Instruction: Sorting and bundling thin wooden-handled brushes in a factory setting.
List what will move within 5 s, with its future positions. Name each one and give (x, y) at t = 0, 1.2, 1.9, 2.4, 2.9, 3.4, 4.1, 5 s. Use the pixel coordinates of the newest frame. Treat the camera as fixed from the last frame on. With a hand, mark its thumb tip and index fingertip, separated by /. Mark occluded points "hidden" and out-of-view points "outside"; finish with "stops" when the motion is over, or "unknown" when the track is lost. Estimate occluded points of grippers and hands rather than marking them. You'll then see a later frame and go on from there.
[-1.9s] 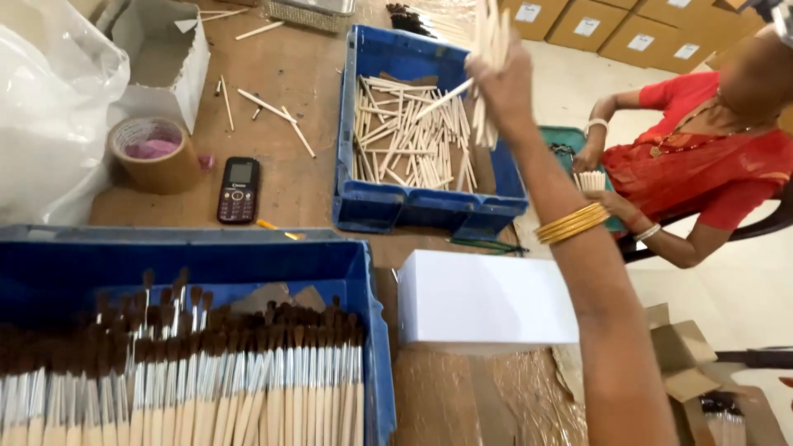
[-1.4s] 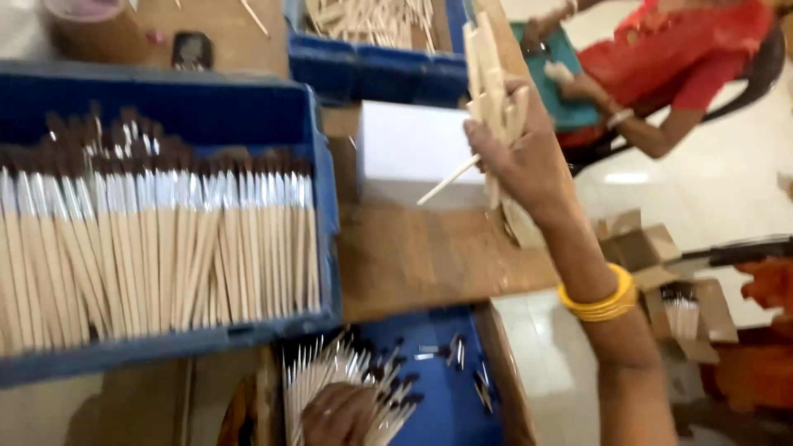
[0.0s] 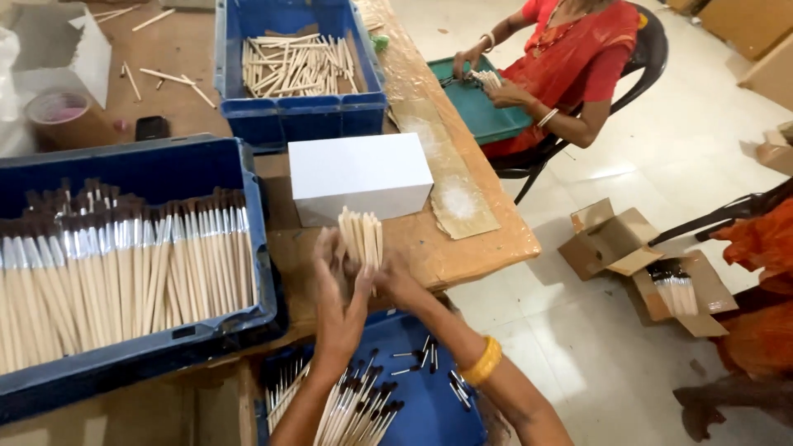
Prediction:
bundle of bare wooden handles: (361, 242) (374, 430) (377, 441) (368, 445) outside outside outside outside
left hand: (366, 271)/(329, 234) (392, 427)/(392, 419) (395, 438)/(398, 426) outside/(394, 417) (378, 444)/(388, 409) outside/(379, 420) outside/(378, 425) outside/(380, 429)
right hand: (361, 277)/(352, 261) (404, 419)/(401, 400) (401, 406)/(396, 400) outside/(374, 435) (406, 412)/(406, 407) (372, 432)/(369, 436) (398, 445)/(371, 433) outside/(366, 440)

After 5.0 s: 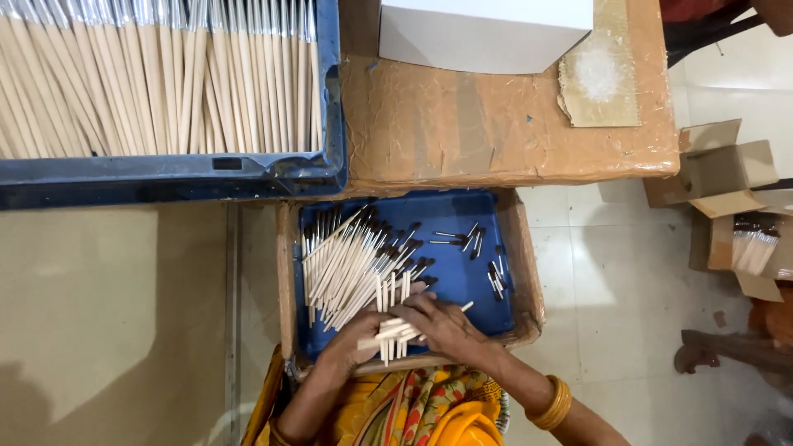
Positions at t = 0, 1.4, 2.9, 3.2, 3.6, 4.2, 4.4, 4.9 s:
bundle of bare wooden handles: (393, 322) (413, 291) (394, 292) (387, 304) (368, 298) (399, 309) (392, 312) (375, 301)
brush head with metal ferrule: hidden (446, 250) (452, 266) hidden hidden hidden hidden hidden
brush head with metal ferrule: hidden (450, 237) (450, 237) (449, 233) (440, 251) (441, 274) hidden hidden
left hand: (398, 318)/(411, 305) (431, 280)/(433, 276) (414, 302)/(416, 294) (384, 317)/(389, 295) (392, 296)/(397, 285) (408, 309)/(411, 300) (387, 321)/(395, 300) (396, 299)/(400, 288)
right hand: (409, 334)/(397, 312) (435, 305)/(432, 304) (449, 263)/(447, 267) (437, 255)/(443, 247) (441, 248)/(438, 247) (438, 268)/(438, 275) (450, 262)/(443, 257) (445, 251)/(444, 248)

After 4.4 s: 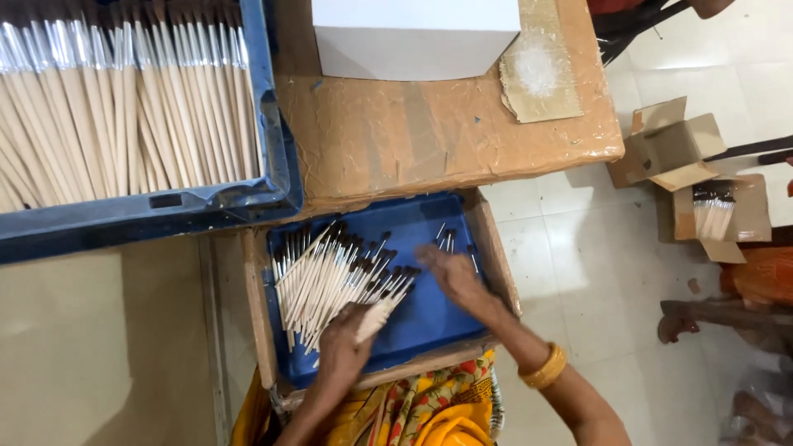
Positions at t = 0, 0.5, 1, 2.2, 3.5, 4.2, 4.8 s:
bundle of bare wooden handles: (374, 320) (354, 312) (382, 318) (379, 323) (360, 313) (353, 320) (378, 330)
brush head with metal ferrule: hidden (418, 257) (412, 276) hidden hidden hidden hidden
brush head with metal ferrule: hidden hidden hidden hidden (440, 248) (414, 264) hidden
left hand: (370, 330)/(376, 308) (374, 307)/(378, 296) (383, 320)/(385, 306) (373, 325)/(376, 308) (382, 314)/(385, 306) (371, 307)/(379, 296) (366, 332)/(380, 306)
right hand: (426, 264)/(418, 260) (419, 254)/(418, 251) (408, 278)/(411, 282) (411, 279)/(409, 279) (409, 276)/(408, 281) (420, 258)/(415, 258) (418, 283)/(421, 281)

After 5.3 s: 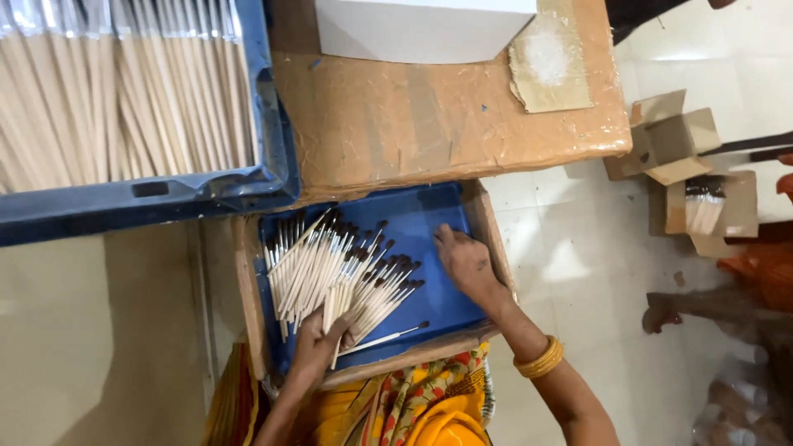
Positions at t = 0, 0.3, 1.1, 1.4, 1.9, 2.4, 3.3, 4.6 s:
bundle of bare wooden handles: (336, 317) (351, 310) (345, 317) (326, 319) (351, 312) (353, 312) (341, 317) (347, 314)
brush head with metal ferrule: hidden hidden hidden (428, 246) (428, 246) (428, 246) (403, 267) hidden
left hand: (348, 316)/(353, 304) (369, 305)/(380, 296) (341, 326)/(347, 307) (338, 323)/(344, 309) (374, 312)/(380, 309) (379, 314)/(383, 308) (355, 314)/(365, 308) (364, 311)/(371, 300)
right hand: (437, 244)/(440, 240) (419, 259)/(414, 258) (442, 262)/(447, 254) (445, 248)/(442, 238) (409, 266)/(407, 262) (400, 280)/(402, 275) (403, 265)/(402, 261) (423, 261)/(422, 260)

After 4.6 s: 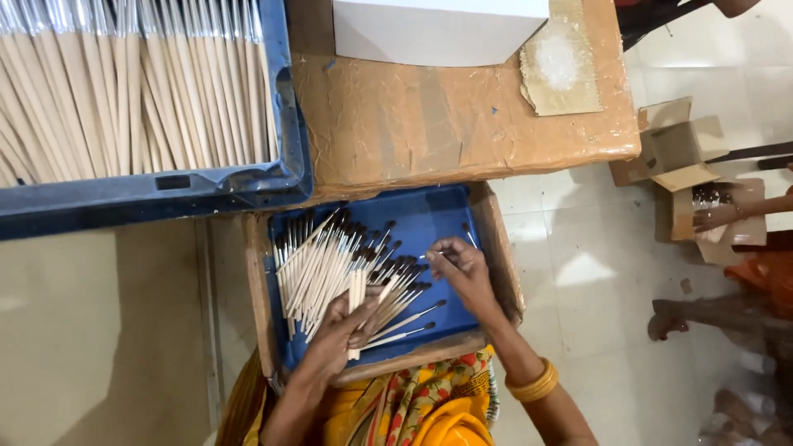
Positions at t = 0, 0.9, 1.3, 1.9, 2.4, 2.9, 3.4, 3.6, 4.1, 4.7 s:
bundle of bare wooden handles: (357, 307) (345, 312) (361, 308) (368, 313) (382, 308) (375, 215) (367, 251) (385, 237) (420, 101) (409, 110)
brush head with metal ferrule: (470, 234) (439, 251) (423, 260) (425, 276) hidden hidden hidden hidden hidden hidden
left hand: (374, 305)/(381, 294) (350, 321)/(351, 311) (380, 304)/(392, 296) (385, 307)/(394, 304) (386, 307)/(398, 291) (403, 224)/(404, 216) (381, 263)/(384, 256) (386, 253)/(392, 238) (445, 127)/(420, 68) (316, 285)/(297, 253)
right hand: (432, 256)/(431, 255) (467, 245)/(467, 237) (425, 262)/(421, 258) (418, 284)/(418, 279) (414, 275)/(420, 279) (425, 272)/(422, 277) (430, 275)/(436, 250) (424, 270)/(436, 239) (412, 279)/(416, 252) (313, 232)/(301, 211)

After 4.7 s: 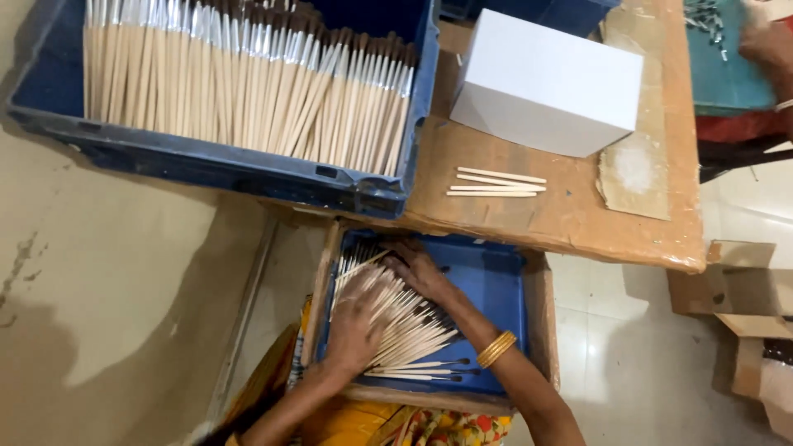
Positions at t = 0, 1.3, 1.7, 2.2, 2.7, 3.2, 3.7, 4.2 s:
bunch of assembled brushes: (393, 317) (408, 317) (435, 309) (443, 309) (443, 316) (489, 268) outside (381, 78)
left hand: (389, 309)/(384, 277) (408, 346)/(401, 283) (441, 338)/(436, 294) (453, 317)/(447, 282) (482, 346)/(500, 332) (493, 327)/(498, 294) (440, 87)/(443, 32) (383, 99)/(342, 89)
right hand: (390, 265)/(385, 246) (429, 331)/(417, 328) (423, 325)/(427, 309) (425, 330)/(452, 287) (436, 353)/(439, 326) (484, 347)/(526, 290) (444, 38)/(432, 0) (381, 112)/(395, 70)

